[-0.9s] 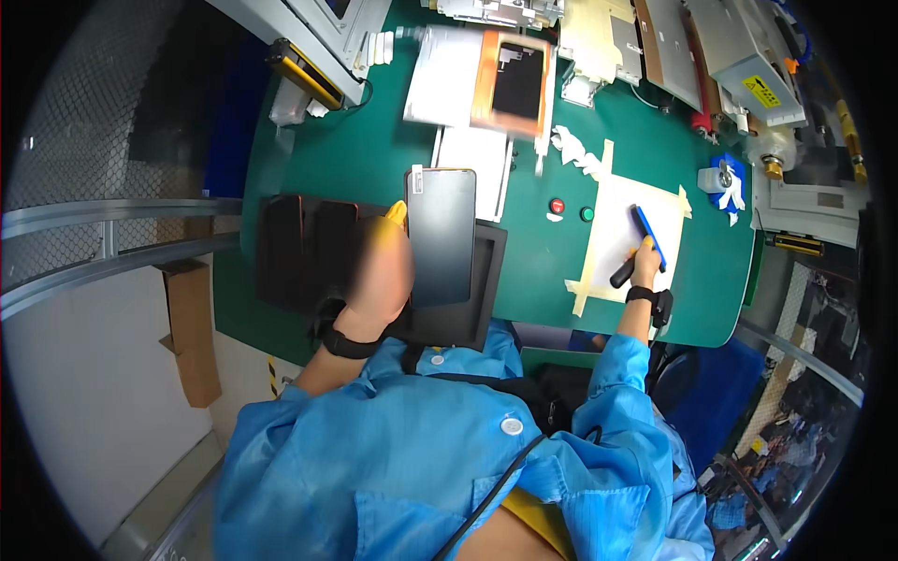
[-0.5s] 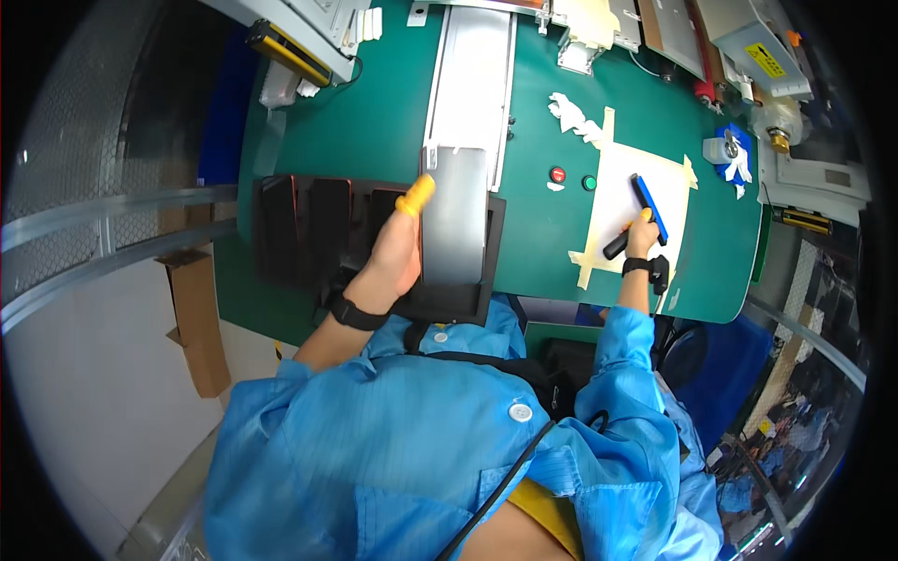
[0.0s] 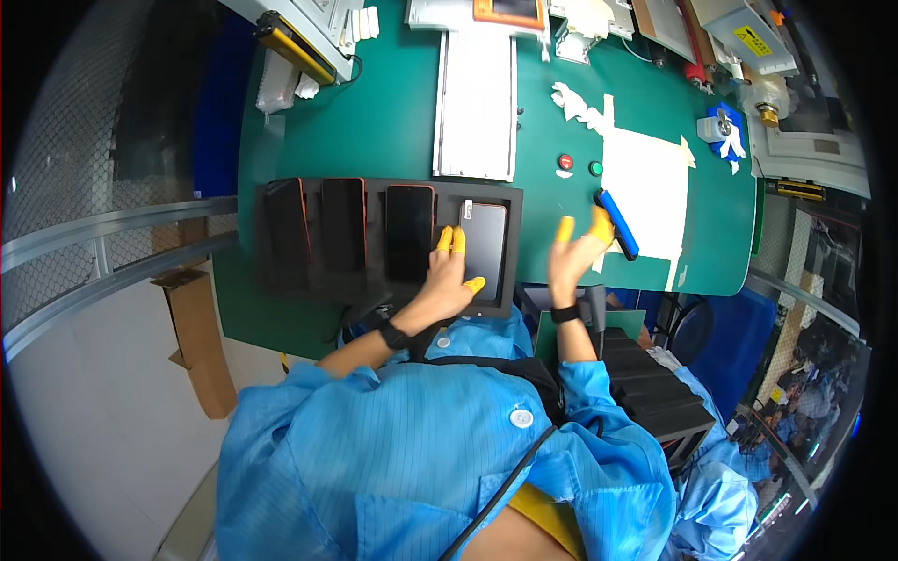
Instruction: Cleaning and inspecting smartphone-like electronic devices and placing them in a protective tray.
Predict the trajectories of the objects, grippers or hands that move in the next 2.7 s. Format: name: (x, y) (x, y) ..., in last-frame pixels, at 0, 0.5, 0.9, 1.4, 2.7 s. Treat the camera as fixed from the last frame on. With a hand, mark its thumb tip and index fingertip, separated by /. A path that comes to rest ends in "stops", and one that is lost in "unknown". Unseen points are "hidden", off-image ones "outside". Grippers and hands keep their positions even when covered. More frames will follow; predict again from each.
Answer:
black smartphone with orange edge: (408, 231) (409, 229) (565, 186) (517, 97) (520, 97)
smartphone with protective film and white tab: (514, 7) (514, 7) (528, 85) (472, 96) (382, 172)
blue roller with black handle: (616, 224) (616, 224) (616, 224) (616, 224) (555, 78)
left hand: (478, 279)/(458, 230) (412, 136)/(413, 129) (496, 93)/(474, 88) (427, 140)/(422, 114) (368, 208)/(378, 185)
right hand: (567, 217)/(588, 211) (427, 246)/(439, 242) (584, 199)/(591, 191) (532, 112)/(544, 102) (551, 87)/(547, 105)

